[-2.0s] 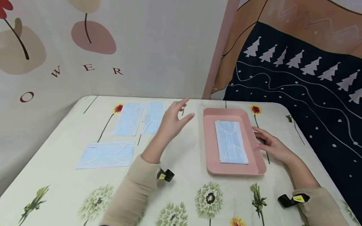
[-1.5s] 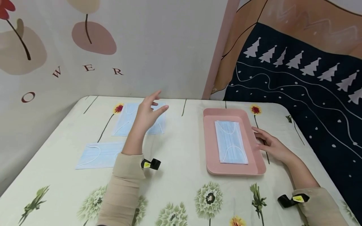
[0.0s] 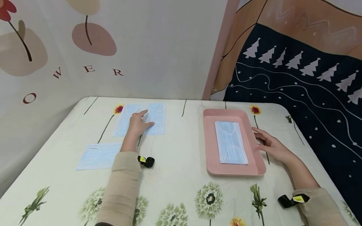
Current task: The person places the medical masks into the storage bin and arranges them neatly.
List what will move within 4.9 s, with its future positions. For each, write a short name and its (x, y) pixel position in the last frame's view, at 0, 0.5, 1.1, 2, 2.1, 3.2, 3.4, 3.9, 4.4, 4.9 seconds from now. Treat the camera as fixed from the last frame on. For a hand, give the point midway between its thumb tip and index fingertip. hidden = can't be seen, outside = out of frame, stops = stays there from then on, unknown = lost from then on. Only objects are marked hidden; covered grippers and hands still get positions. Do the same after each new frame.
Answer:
light blue medical mask: (154, 119) (155, 119) (155, 118) (159, 115) (160, 114) (194, 112) (203, 115) (221, 125) (230, 134) (230, 137)
left hand: (144, 116) (146, 116) (150, 113) (152, 110) (153, 108) (186, 107) (195, 110) (213, 119) (223, 127) (225, 131)

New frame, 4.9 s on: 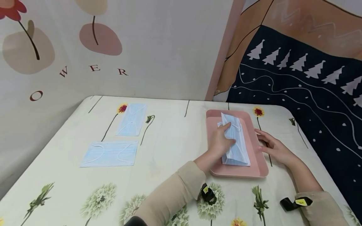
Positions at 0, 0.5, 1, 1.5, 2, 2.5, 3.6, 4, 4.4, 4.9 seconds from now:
left hand: (228, 132) (227, 134) (227, 136) (228, 139) (230, 137) (225, 129) (163, 129) (140, 136) (126, 142) (115, 146)

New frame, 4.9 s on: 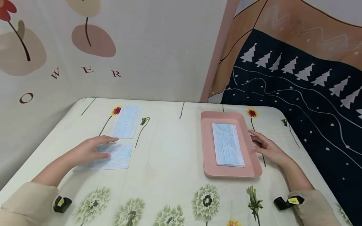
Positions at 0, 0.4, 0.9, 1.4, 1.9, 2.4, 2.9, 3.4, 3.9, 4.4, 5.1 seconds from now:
light blue medical mask: (105, 158) (105, 158) (104, 157) (103, 158) (103, 159) (103, 162) (109, 160) (121, 153) (136, 146) (156, 139) (186, 129)
left hand: (109, 149) (105, 150) (104, 151) (105, 151) (105, 151) (104, 153) (109, 149) (119, 142) (130, 136) (147, 129) (174, 121)

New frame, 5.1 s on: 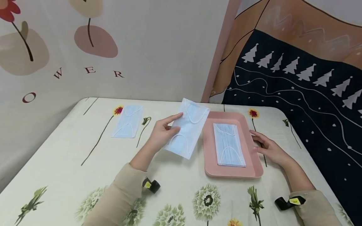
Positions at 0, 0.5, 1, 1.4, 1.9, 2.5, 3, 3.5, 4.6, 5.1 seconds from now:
light blue medical mask: (187, 129) (207, 129) (224, 132) (226, 137) (228, 140) (230, 143) stops
left hand: (176, 121) (195, 122) (213, 125) (217, 129) (218, 133) (219, 138) (220, 139) (218, 136) (204, 125) (185, 119)

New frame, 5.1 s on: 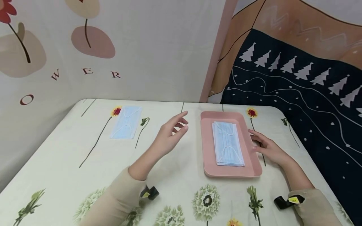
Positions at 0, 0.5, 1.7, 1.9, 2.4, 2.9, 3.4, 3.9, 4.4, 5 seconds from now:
left hand: (183, 120) (161, 113) (117, 106) (115, 108) (116, 112) (118, 117) (119, 117) (121, 119) stops

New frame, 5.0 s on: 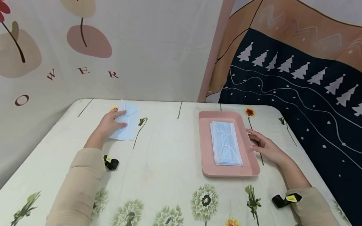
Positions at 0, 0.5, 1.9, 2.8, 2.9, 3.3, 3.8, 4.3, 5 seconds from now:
light blue medical mask: (125, 121) (132, 116) (171, 114) (211, 125) (215, 127) (225, 133) (228, 138) (227, 141) (227, 142)
left hand: (120, 117) (126, 112) (164, 110) (205, 119) (209, 120) (219, 127) (224, 131) (221, 135) (221, 140)

